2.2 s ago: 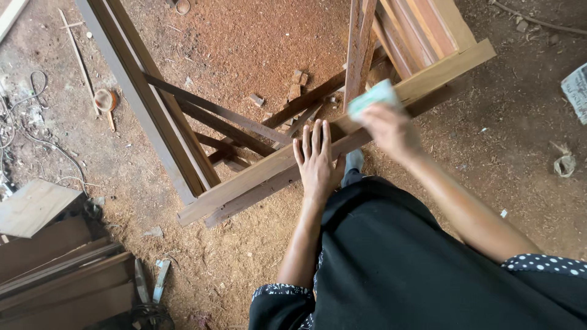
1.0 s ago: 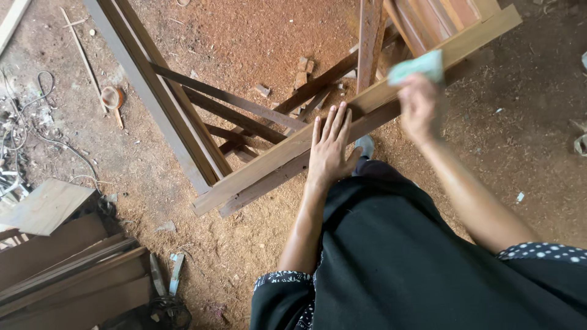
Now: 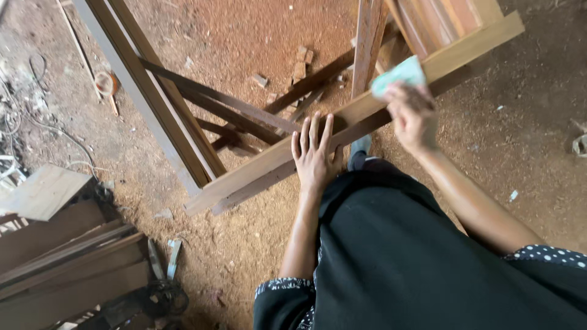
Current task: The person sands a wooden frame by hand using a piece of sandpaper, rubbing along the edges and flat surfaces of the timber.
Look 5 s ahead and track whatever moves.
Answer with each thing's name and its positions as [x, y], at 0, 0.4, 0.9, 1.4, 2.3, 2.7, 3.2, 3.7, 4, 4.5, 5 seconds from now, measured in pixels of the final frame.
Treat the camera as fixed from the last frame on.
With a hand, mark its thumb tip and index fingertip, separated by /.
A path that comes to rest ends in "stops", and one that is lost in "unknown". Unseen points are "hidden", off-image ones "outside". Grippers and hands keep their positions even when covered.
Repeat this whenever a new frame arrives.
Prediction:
pale green sandpaper piece: [400, 79] [421, 67] [366, 107] [385, 88] [375, 85] [384, 80] [354, 103] [404, 66] [354, 92] [411, 73] [373, 91]
left hand: [340, 145]/[329, 115] [342, 145]/[333, 116] [347, 143]/[330, 110] [342, 145]/[325, 115] [330, 141]/[313, 114] [331, 141]/[314, 113] [332, 142]/[314, 113] [332, 144]/[314, 113] [330, 141]/[312, 112] [331, 142]/[314, 113] [324, 144]/[304, 114]
right hand: [385, 107]/[377, 103] [400, 84]/[398, 85] [362, 128]/[360, 126] [377, 107]/[376, 109] [364, 109]/[365, 114] [370, 100]/[370, 90] [351, 128]/[349, 122] [395, 85]/[389, 80] [349, 110]/[349, 110] [393, 96]/[393, 91] [365, 116]/[363, 113]

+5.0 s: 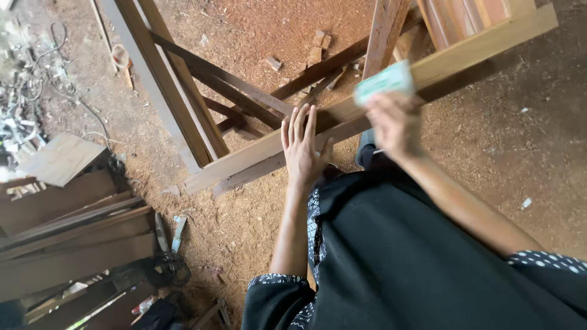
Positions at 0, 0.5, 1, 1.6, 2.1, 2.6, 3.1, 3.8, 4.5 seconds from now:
pale green sandpaper piece: [384, 84] [365, 93] [401, 69] [366, 98] [393, 80] [348, 111] [381, 83] [383, 77] [389, 76]
left hand: [329, 138]/[310, 106] [324, 145]/[319, 113] [322, 144]/[325, 117] [326, 146]/[326, 119] [320, 147]/[305, 114] [319, 151]/[308, 115] [319, 148]/[306, 114] stops
right hand: [374, 111]/[372, 107] [356, 117]/[356, 115] [383, 96]/[380, 101] [365, 117]/[360, 112] [374, 111]/[371, 99] [343, 131]/[341, 124] [370, 104]/[366, 100] [371, 96]/[368, 97] [375, 93]/[371, 95]

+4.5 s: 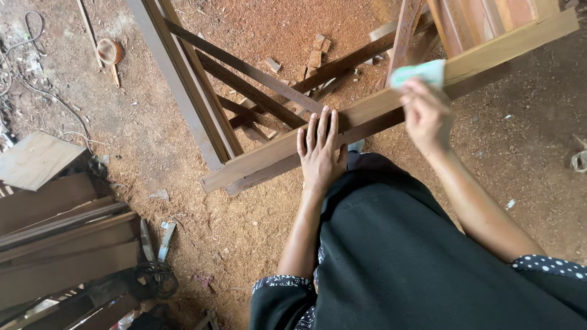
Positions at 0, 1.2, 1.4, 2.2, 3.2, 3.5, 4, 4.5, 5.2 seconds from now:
pale green sandpaper piece: [419, 75] [397, 76] [385, 84] [408, 75] [366, 103] [329, 127] [351, 105] [312, 118] [320, 115]
left hand: [344, 147]/[333, 113] [339, 147]/[322, 114] [338, 147]/[322, 115] [339, 147]/[324, 116] [311, 155]/[294, 129] [301, 165]/[275, 143] [281, 161]/[258, 137] [278, 162]/[255, 134] [282, 161]/[266, 133]
right hand: [404, 92]/[399, 94] [384, 97]/[382, 100] [379, 105]/[376, 102] [389, 98]/[389, 93] [355, 124]/[354, 122] [322, 150]/[321, 142] [336, 123]/[330, 115] [302, 135]/[296, 127] [314, 135]/[310, 132]

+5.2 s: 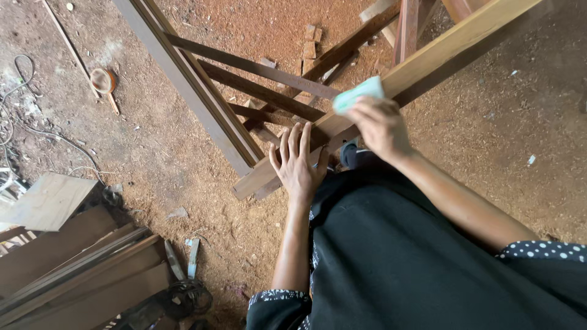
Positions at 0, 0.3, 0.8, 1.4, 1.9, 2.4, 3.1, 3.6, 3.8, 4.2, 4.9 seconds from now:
pale green sandpaper piece: [359, 96] [373, 85] [349, 100] [379, 86] [355, 107] [405, 75] [398, 81] [375, 100] [392, 80] [410, 73] [383, 100]
right hand: [355, 117]/[351, 115] [363, 107]/[361, 104] [344, 123]/[342, 122] [367, 110]/[365, 110] [353, 126]/[350, 127] [390, 99]/[389, 102] [382, 105]/[381, 105] [368, 124]/[367, 121] [382, 106]/[378, 104] [395, 102]/[393, 97] [373, 116]/[371, 113]

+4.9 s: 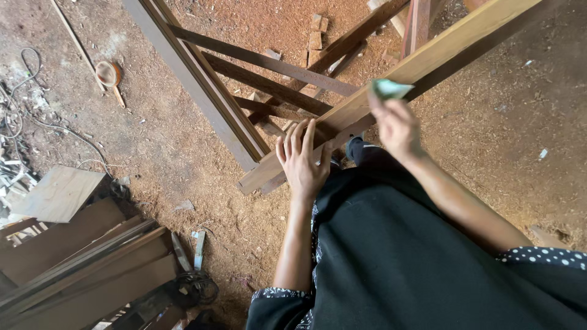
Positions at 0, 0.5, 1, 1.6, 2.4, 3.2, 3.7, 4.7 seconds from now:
pale green sandpaper piece: [390, 90] [405, 79] [363, 105] [348, 109] [306, 132] [323, 122] [327, 125] [310, 123]
left hand: [329, 140]/[310, 119] [311, 150]/[297, 130] [274, 165]/[268, 149] [294, 159]/[284, 136] [281, 162]/[272, 139] [281, 160]/[272, 140] [283, 159]/[273, 138] [286, 155]/[277, 134]
right hand: [378, 107]/[376, 104] [389, 98]/[389, 105] [358, 121]/[357, 117] [344, 125]/[345, 130] [303, 148]/[303, 151] [320, 138]/[323, 137] [329, 124]/[331, 126] [308, 137]/[307, 137]

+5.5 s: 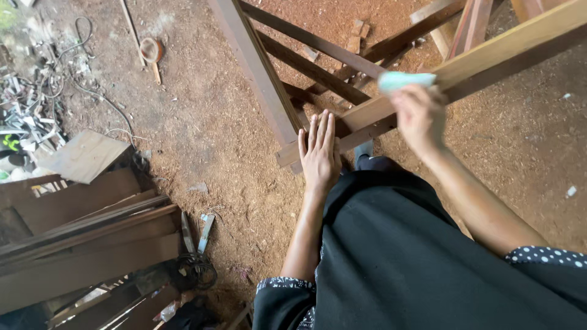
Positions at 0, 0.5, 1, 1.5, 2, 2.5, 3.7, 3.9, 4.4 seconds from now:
pale green sandpaper piece: [406, 82] [409, 83] [408, 87] [371, 115] [384, 111] [406, 105] [422, 81] [375, 108] [417, 84]
right hand: [391, 105]/[390, 106] [396, 102]/[397, 102] [395, 107]/[392, 97] [370, 131]/[366, 123] [373, 129]/[375, 128] [395, 116]/[397, 119] [407, 94]/[408, 99] [369, 119]/[371, 121] [409, 100]/[403, 102]

